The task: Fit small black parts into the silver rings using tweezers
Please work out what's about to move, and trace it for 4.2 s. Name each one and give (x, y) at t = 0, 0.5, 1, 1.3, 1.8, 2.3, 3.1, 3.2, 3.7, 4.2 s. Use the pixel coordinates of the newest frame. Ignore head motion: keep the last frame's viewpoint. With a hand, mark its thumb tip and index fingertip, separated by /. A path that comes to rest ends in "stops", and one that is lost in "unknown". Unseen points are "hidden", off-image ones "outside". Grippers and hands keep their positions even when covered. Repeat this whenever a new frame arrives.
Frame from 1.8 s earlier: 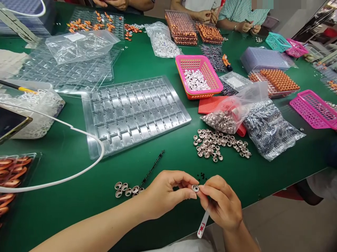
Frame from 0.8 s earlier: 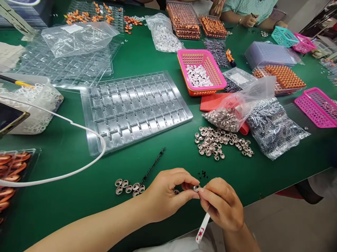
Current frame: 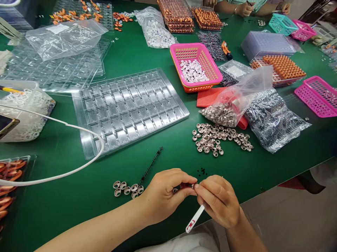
metal tweezers: (198, 214) (200, 223) (199, 217) (208, 219) (214, 215) (211, 211) (213, 217) (210, 219) (203, 220) (201, 217)
left hand: (194, 189)/(199, 184) (193, 189)/(197, 186) (194, 187)/(198, 184) (198, 192)/(198, 186) (200, 190)/(199, 192) (201, 188)/(197, 195) (199, 191)/(201, 188) (199, 192)/(200, 184) stops
right hand: (199, 192)/(194, 187) (203, 196)/(194, 189) (200, 193)/(193, 189) (202, 188)/(201, 185) (204, 188)/(200, 186) (202, 187)/(200, 184) (201, 187)/(200, 189) (201, 188)/(200, 191) (200, 192)/(196, 192) (200, 195)/(194, 192)

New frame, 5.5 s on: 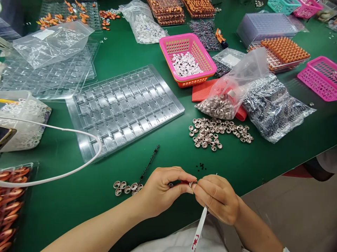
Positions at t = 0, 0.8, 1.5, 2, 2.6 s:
metal tweezers: (203, 218) (257, 192) (267, 172) (263, 171) (253, 166)
silver ring: (192, 185) (172, 182) hidden hidden hidden
left hand: (193, 186)/(198, 183) (169, 182)/(179, 179) (166, 192)/(170, 195) (198, 150)/(196, 144) (196, 153)/(197, 151)
right hand: (202, 196)/(191, 190) (233, 175)/(235, 175) (266, 168)/(245, 164) (269, 170)/(244, 160) (255, 163)/(237, 160)

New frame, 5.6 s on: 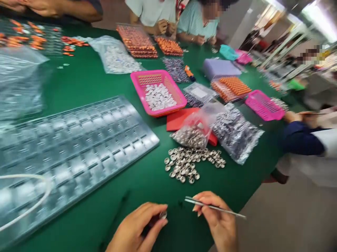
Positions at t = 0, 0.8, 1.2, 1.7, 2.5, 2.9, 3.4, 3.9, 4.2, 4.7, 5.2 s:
metal tweezers: (215, 208) (212, 205) (210, 206) (211, 206) (207, 206) (206, 208) (206, 210) (207, 216) (207, 219) (205, 219) (210, 217)
silver ring: hidden (163, 215) (163, 215) (163, 216) (168, 228) (171, 233) (171, 234) (164, 223) (164, 222) stops
right hand: (205, 209)/(201, 205) (198, 205)/(196, 201) (196, 206)/(194, 203) (197, 207)/(196, 204) (193, 207)/(190, 204) (191, 209)/(189, 205) (191, 212)/(188, 208) (192, 216)/(189, 212) (191, 216)/(189, 215) (190, 216)/(188, 214) (194, 215)/(192, 212)

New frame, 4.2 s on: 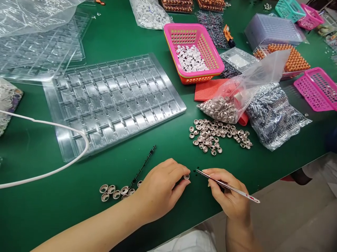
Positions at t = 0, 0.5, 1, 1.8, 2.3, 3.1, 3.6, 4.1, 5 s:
metal tweezers: (227, 186) (225, 185) (230, 185) (228, 187) (227, 187) (227, 188) (227, 187) (231, 189) (221, 203)
right hand: (210, 181)/(209, 178) (209, 180)/(208, 177) (213, 180)/(213, 177) (211, 180)/(210, 176) (210, 181)/(210, 178) (209, 181)/(209, 178) (210, 180)/(209, 178) (211, 182)/(212, 179) (202, 189)/(201, 186)

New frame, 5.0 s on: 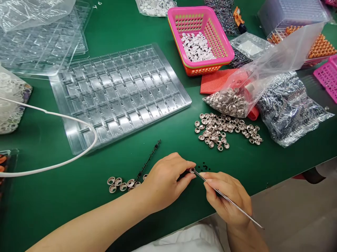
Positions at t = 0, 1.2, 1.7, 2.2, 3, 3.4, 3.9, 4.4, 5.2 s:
metal tweezers: (228, 200) (227, 199) (261, 216) (224, 220) (216, 223) (218, 229) (215, 225) (216, 220) (261, 187)
silver ring: (192, 170) (192, 170) (194, 171) (199, 184) (199, 187) (199, 190) (198, 186) (199, 184) (198, 179)
left hand: (193, 174)/(197, 168) (194, 173)/(197, 167) (195, 176)/(199, 169) (203, 192)/(208, 183) (202, 191)/(206, 187) (201, 193)/(207, 190) (204, 192)/(207, 186) (202, 190)/(206, 184) (200, 184)/(203, 178)
right hand: (208, 185)/(208, 182) (207, 185)/(206, 182) (239, 193)/(230, 187) (207, 188)/(203, 189) (205, 193)/(199, 190) (212, 200)/(200, 195) (210, 198)/(199, 191) (208, 192)/(202, 189) (269, 187)/(237, 175)

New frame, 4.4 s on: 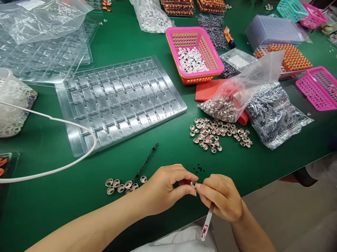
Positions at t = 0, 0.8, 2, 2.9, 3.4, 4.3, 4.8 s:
metal tweezers: (209, 217) (248, 183) (228, 192) (226, 193) (227, 194) (226, 199) (226, 201)
silver ring: (194, 184) (193, 179) (190, 174) stops
left hand: (196, 189)/(200, 183) (194, 184)/(197, 178) (191, 179)/(194, 171) (190, 178)/(195, 171) (191, 177)/(196, 171) (192, 179)/(193, 174) (192, 179)/(194, 173)
right hand: (202, 192)/(196, 188) (254, 183)/(227, 173) (209, 186)/(209, 183) (208, 185)/(207, 183) (208, 184)/(207, 183) (206, 187)/(206, 186) (206, 188)/(205, 188)

